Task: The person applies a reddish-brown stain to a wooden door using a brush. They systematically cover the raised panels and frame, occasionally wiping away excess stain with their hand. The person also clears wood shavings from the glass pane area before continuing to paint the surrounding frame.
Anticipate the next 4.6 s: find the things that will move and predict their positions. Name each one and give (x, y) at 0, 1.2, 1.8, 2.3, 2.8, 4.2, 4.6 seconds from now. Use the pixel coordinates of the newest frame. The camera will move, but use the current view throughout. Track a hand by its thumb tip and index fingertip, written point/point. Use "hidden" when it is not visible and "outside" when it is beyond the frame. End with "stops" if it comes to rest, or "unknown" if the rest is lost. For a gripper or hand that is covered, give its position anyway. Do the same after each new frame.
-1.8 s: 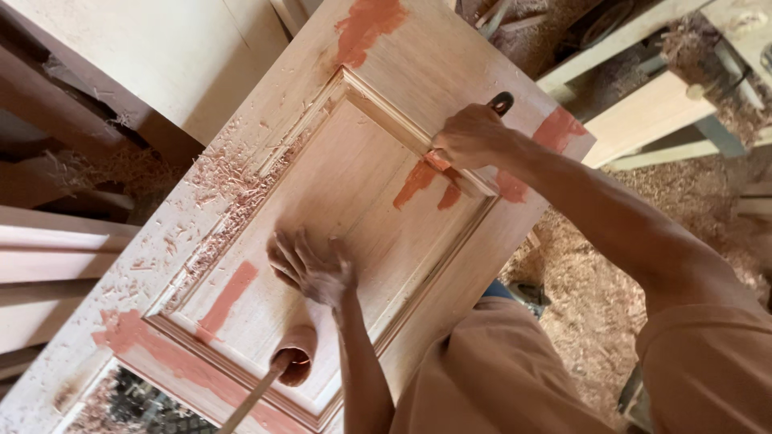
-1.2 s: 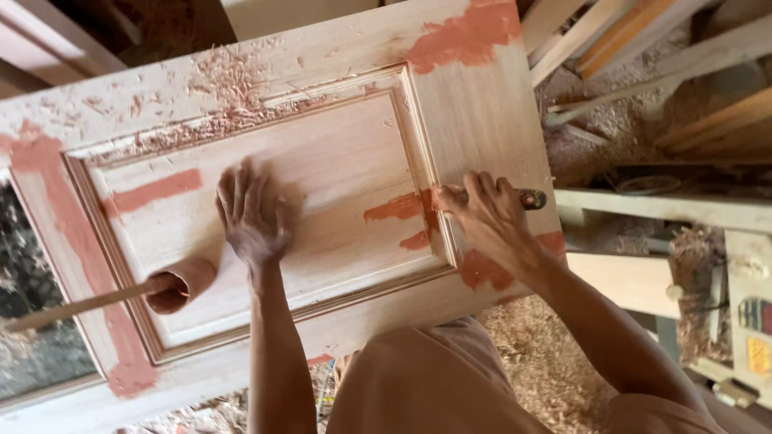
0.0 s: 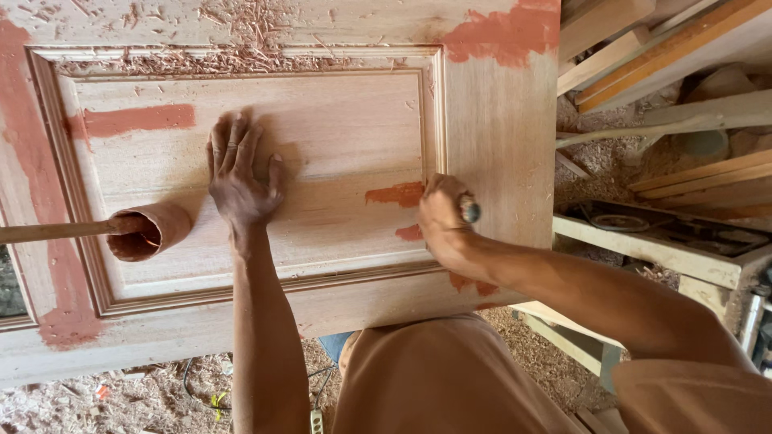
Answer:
putty knife with dark handle: (458, 205) (485, 226) (481, 220) (480, 215) (418, 210) (467, 149) (482, 182)
left hand: (270, 151)/(254, 123) (264, 146)/(249, 121) (263, 144)/(250, 118) (267, 144)/(252, 116) (272, 140)/(252, 105) (329, 247)/(313, 224) (272, 259)/(278, 246)
right hand: (457, 195)/(462, 199) (445, 235)/(438, 216) (454, 222)/(438, 208) (469, 215)/(465, 206) (443, 225)/(446, 220) (419, 135)/(438, 152) (448, 170)/(459, 172)

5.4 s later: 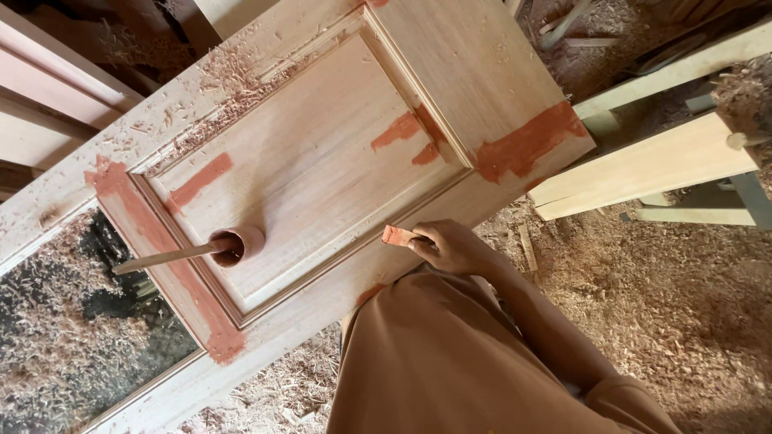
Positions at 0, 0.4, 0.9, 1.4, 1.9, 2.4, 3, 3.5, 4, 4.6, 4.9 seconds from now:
putty knife with dark handle: (416, 241) (451, 235) (492, 247) (477, 262) (442, 278) (313, 356) (200, 356) (66, 348) outside outside outside
left hand: (233, 360)/(244, 350) (291, 401)/(299, 388) (386, 430)/(390, 416) outside outside outside outside outside outside outside outside
right hand: (412, 244)/(417, 237) (451, 239)/(456, 235) (493, 252)/(493, 247) (481, 267)/(482, 262) (436, 284)/(430, 283) (291, 366)/(289, 353) (176, 372)/(175, 343) (24, 362)/(52, 348) outside outside outside

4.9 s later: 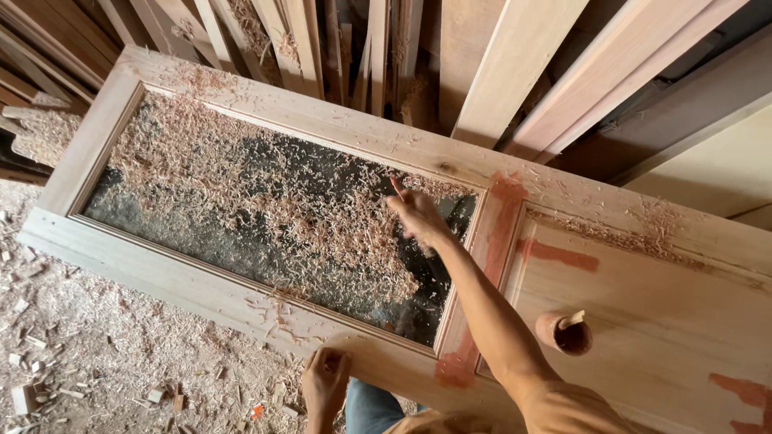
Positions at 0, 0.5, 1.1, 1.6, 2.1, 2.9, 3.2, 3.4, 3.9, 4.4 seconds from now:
putty knife with dark handle: (410, 211) (456, 183) (462, 186) (478, 183) (496, 186) outside outside (544, 395) (326, 411) outside
small stain cup with wooden stirring stick: (564, 333) (564, 333) (564, 333) (564, 333) (564, 333) (566, 337) (523, 351) (458, 350) outside outside
left hand: (346, 355)/(340, 357) (341, 356)/(336, 358) (339, 360)/(334, 361) (336, 364)/(330, 364) (339, 365)/(334, 362) (576, 367)/(577, 325) (537, 372)/(546, 340) (466, 371)/(472, 334) outside/(287, 415) outside
right hand: (391, 199)/(400, 214) (450, 183)/(453, 168) (462, 190)/(460, 190) (475, 184)/(457, 181) (474, 190)/(464, 177) outside outside (547, 417)/(541, 394) (326, 414)/(322, 403) outside

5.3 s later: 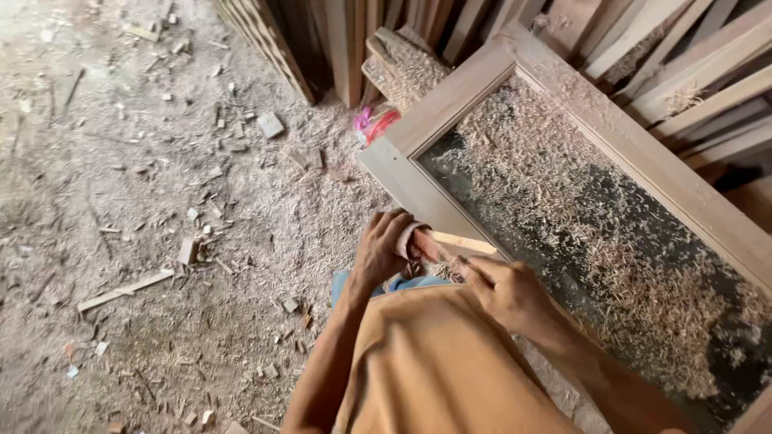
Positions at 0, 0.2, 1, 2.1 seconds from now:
putty knife with dark handle: (458, 264) (471, 231) (446, 186) (389, 131)
small stain cup with wooden stirring stick: (414, 242) (414, 203) (482, 164) (477, 150)
left hand: (419, 251)/(412, 216) (417, 220)/(413, 179) (452, 194)/(463, 159) (354, 139)/(363, 149)
right hand: (464, 268)/(463, 254) (481, 242)/(479, 232) (453, 194)/(439, 194) (395, 143)/(395, 133)

